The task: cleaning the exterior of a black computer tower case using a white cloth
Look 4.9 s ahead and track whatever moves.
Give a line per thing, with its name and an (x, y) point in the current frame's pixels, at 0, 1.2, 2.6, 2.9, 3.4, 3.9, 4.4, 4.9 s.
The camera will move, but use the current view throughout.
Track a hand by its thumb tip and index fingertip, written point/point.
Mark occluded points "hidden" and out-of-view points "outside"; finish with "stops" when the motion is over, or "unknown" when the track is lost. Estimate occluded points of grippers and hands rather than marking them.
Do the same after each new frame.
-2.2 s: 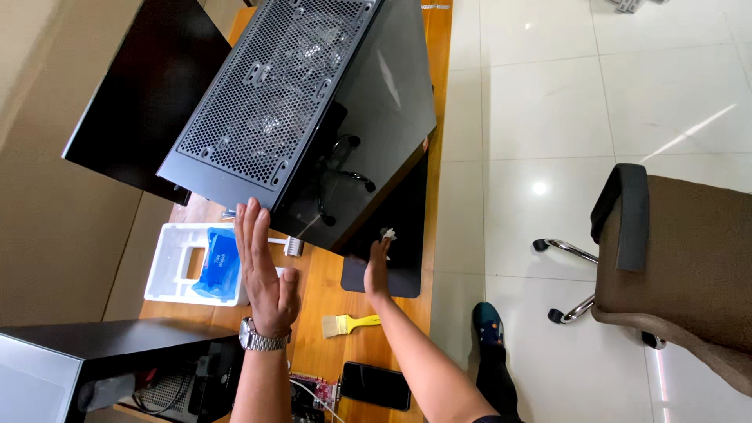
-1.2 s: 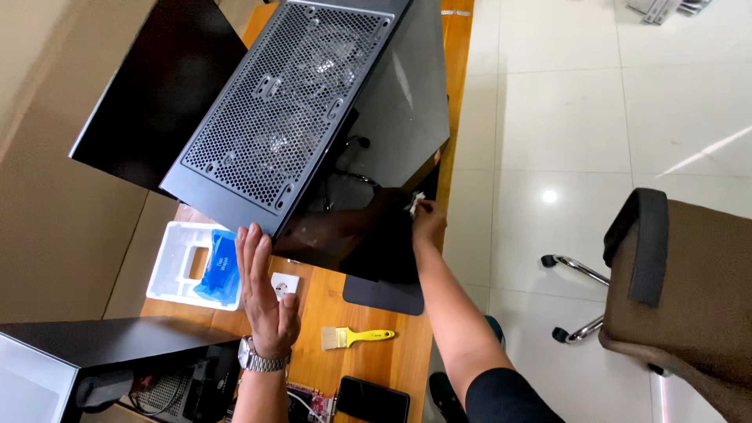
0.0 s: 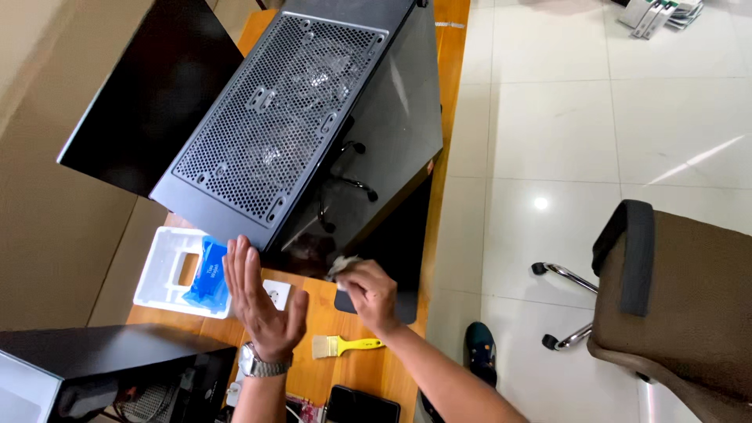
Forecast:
small white cloth: (342, 269) (357, 294) (402, 171) (342, 240) (349, 231) (392, 127) (389, 79) (316, 192)
left hand: (296, 290)/(254, 256) (337, 314)/(345, 310) (280, 275)/(266, 252) (259, 272)/(252, 237) (259, 271)/(251, 236) (262, 275)/(251, 243) (257, 279)/(256, 251) (261, 272)/(262, 247)
right hand: (348, 272)/(346, 272) (372, 288)/(371, 275) (407, 184)/(405, 173) (347, 261)/(340, 245) (351, 243)/(342, 234) (395, 138)/(391, 138) (394, 92)/(382, 78) (315, 207)/(303, 199)

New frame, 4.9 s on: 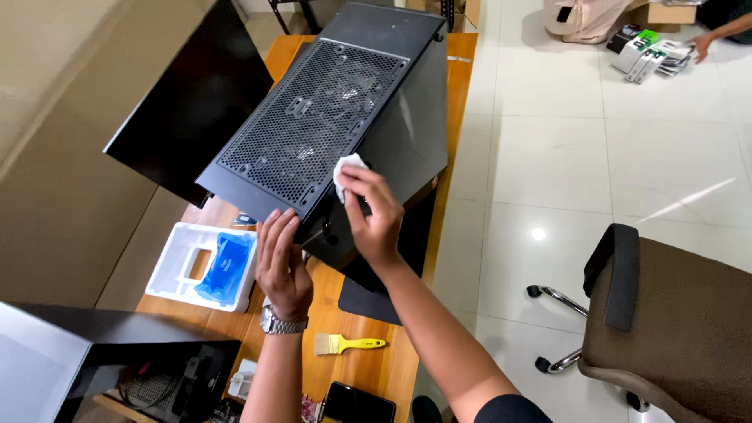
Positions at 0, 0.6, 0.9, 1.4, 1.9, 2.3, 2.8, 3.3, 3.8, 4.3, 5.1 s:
small white cloth: (348, 174) (320, 227) (353, 253) (402, 207) (353, 257) (404, 137) (398, 209) (432, 131) (413, 207) (422, 212) (435, 209)
left hand: (292, 242)/(296, 219) (293, 241)/(297, 216) (292, 241)/(297, 214) (290, 242)/(293, 216) (294, 240)/(298, 221) (286, 240)/(293, 226) (282, 246)/(287, 230) (283, 249)/(287, 234) (375, 246)/(372, 230) (420, 209)/(418, 208) (452, 225)/(452, 217)
right hand: (345, 187)/(336, 178) (308, 246)/(309, 241) (341, 263)/(342, 265) (397, 214)/(400, 212) (355, 255)/(355, 258) (398, 150)/(399, 146) (400, 218)/(398, 214) (428, 139)/(426, 132) (422, 205)/(420, 199) (442, 205)/(439, 200) (439, 212)/(435, 205)

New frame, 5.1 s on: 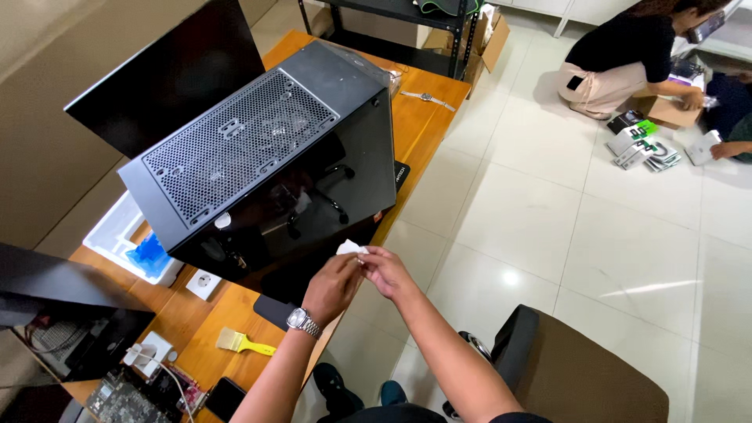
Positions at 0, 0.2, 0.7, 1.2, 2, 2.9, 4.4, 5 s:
small white cloth: (351, 250) (369, 230) (391, 189) (383, 119) (360, 124) (341, 69) (325, 113) (327, 108)
left hand: (356, 271)/(359, 264) (353, 277)/(356, 268) (349, 300)/(348, 295) (337, 226)/(340, 203) (304, 201)/(282, 157) (308, 206)/(285, 157) unknown
right hand: (357, 253)/(358, 245) (375, 231)/(378, 226) (386, 189)/(387, 187) (383, 122)/(392, 111) (366, 129)/(364, 125) (343, 67)/(339, 69) (326, 112)/(315, 108) (330, 109)/(321, 108)

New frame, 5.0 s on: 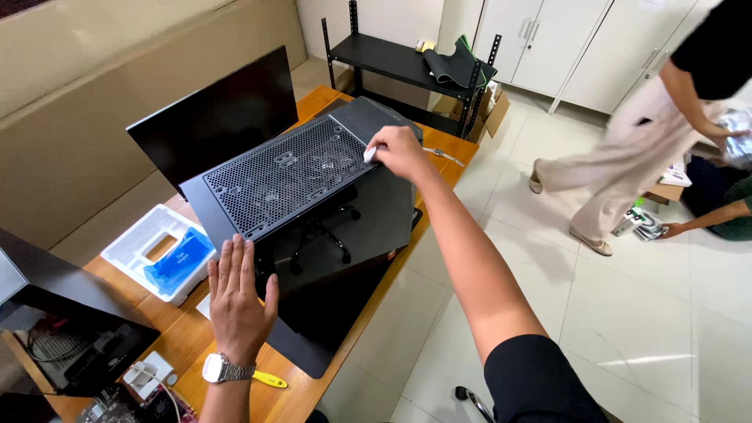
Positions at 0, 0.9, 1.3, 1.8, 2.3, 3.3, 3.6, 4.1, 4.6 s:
small white cloth: (370, 154) (297, 199) (242, 221) (198, 188) (209, 176) (248, 213) (266, 206) (259, 241) (230, 201)
left hand: (273, 276)/(250, 242) (271, 272)/(249, 239) (273, 272)/(250, 240) (272, 272)/(250, 240) (273, 274)/(252, 241) (271, 268)/(246, 237) (257, 252)/(243, 231) (264, 242)/(254, 234) (233, 249)/(229, 232)
right hand: (372, 155)/(365, 153) (301, 192)/(291, 195) (247, 221)/(239, 226) (205, 182)/(194, 190) (214, 171)/(209, 177) (247, 214)/(232, 204) (263, 205)/(259, 188) (269, 240)/(263, 229) (233, 199)/(230, 190)

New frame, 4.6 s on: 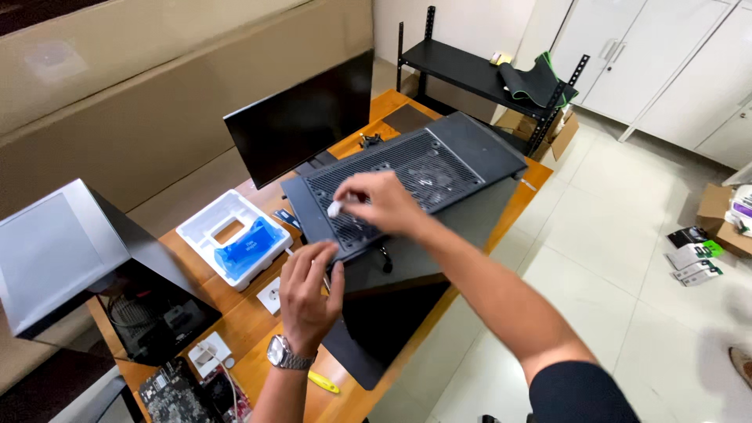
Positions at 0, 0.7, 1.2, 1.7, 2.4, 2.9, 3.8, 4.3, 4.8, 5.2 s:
small white cloth: (335, 209) (328, 173) (429, 107) (428, 136) (476, 150) (482, 181) (369, 153) (303, 185) (354, 247) (427, 209)
left hand: (340, 261)/(339, 244) (336, 267)/(334, 264) (325, 267)/(324, 266) (319, 271)/(318, 270) (310, 279)/(308, 279) (305, 277)/(302, 279) (323, 274)/(319, 273) stops
right hand: (338, 207)/(337, 198) (331, 170)/(337, 170) (431, 115)/(434, 117) (430, 135)/(429, 138) (482, 148)/(479, 151) (486, 177)/(484, 181) (370, 153)/(372, 156) (308, 181)/(309, 187) (356, 238)/(360, 248) (431, 207)/(435, 211)

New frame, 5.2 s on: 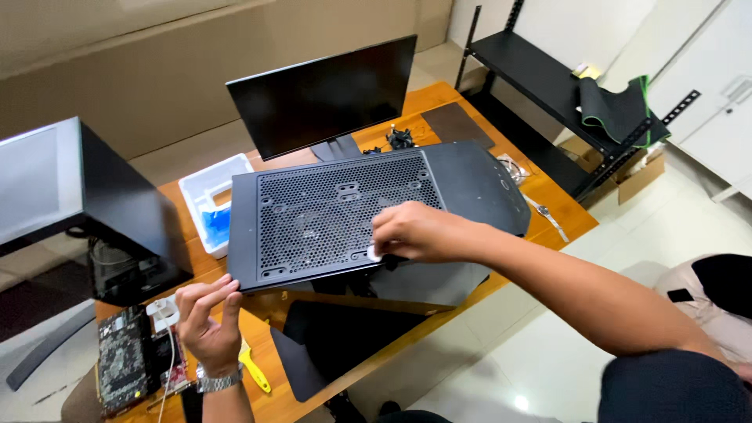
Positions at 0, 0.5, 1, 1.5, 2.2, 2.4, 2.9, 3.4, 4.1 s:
small white cloth: (374, 253) (413, 185) (353, 202) (341, 187) (303, 190) (274, 199) (272, 187) (262, 216) (264, 219)
left hand: (237, 290)/(234, 285) (237, 289)/(234, 285) (237, 289)/(234, 285) (239, 291)/(237, 285) (243, 291)/(240, 286) (245, 291)/(241, 286) (235, 285)/(234, 285) (244, 222)/(256, 206) (267, 227)/(261, 214)
right hand: (379, 252)/(384, 258) (418, 186)/(415, 188) (362, 199)/(360, 203) (350, 188)/(345, 191) (308, 189)/(304, 191) (282, 193)/(279, 200) (272, 187)/(266, 185) (264, 207)/(264, 196) (260, 232)/(258, 210)

